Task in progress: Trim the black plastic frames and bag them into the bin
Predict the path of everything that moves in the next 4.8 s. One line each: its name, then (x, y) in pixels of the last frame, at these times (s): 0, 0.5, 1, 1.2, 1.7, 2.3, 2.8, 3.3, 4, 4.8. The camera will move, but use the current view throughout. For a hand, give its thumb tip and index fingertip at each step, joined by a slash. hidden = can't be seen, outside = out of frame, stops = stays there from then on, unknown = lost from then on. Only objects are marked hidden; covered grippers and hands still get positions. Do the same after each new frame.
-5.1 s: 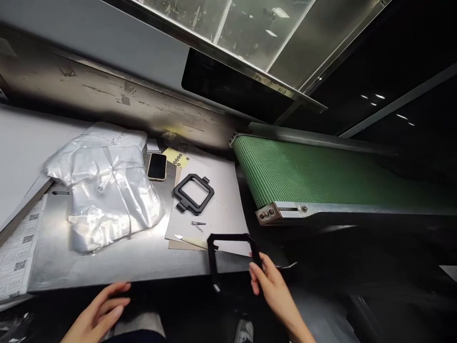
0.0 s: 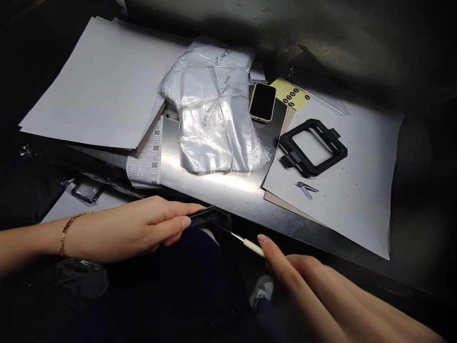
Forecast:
black plastic frame: (200, 259) (199, 264) (199, 269) (198, 270) (204, 270) (198, 272) (201, 272) (203, 269) (206, 264) (208, 265)
cream-handled craft knife: hidden (244, 245) (297, 205) (308, 197) (307, 209) stops
left hand: (199, 220)/(193, 245) (199, 226)/(200, 246) (198, 226)/(197, 248) (197, 224)/(203, 240) (203, 227)/(211, 229) (197, 229)/(206, 227) (200, 229)/(209, 228) (205, 227)/(210, 230) (207, 224)/(215, 229) (206, 224)/(217, 225)

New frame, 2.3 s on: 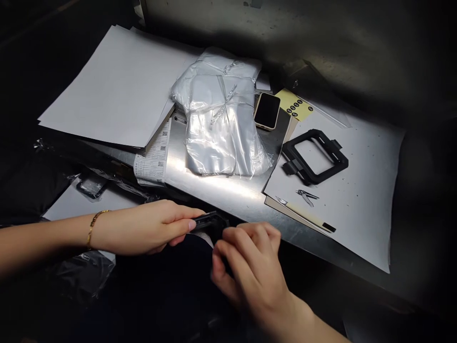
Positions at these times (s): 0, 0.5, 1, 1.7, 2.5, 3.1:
black plastic frame: (201, 262) (204, 262) (207, 259) (209, 255) stops
left hand: (203, 221)/(210, 223) (206, 222)/(212, 224) (210, 219)/(214, 225) (213, 217)/(218, 225) (212, 218)/(220, 221) (211, 215)/(215, 228)
right hand: (224, 247)/(221, 255) (230, 236)/(218, 225) (234, 242)/(224, 230) (232, 239)/(222, 225) (241, 240)/(234, 227) (228, 234)/(226, 238)

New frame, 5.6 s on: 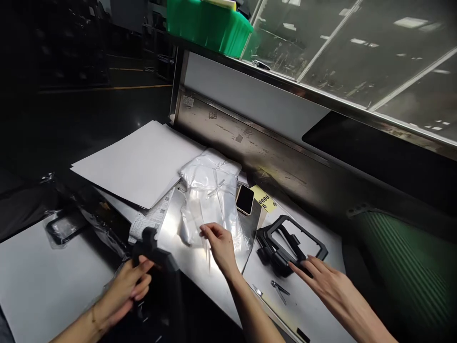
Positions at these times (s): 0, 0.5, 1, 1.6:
black plastic frame: (157, 281) (142, 287) (86, 341) outside
clear plastic bag: (206, 224) (159, 264) (123, 272) (124, 296)
left hand: (160, 254)/(157, 266) (130, 263)/(127, 269) (62, 295)/(85, 268) (97, 302)/(90, 328)
right hand: (201, 224)/(200, 231) (189, 251)/(187, 263) (154, 234)/(160, 245) (151, 338)/(146, 339)

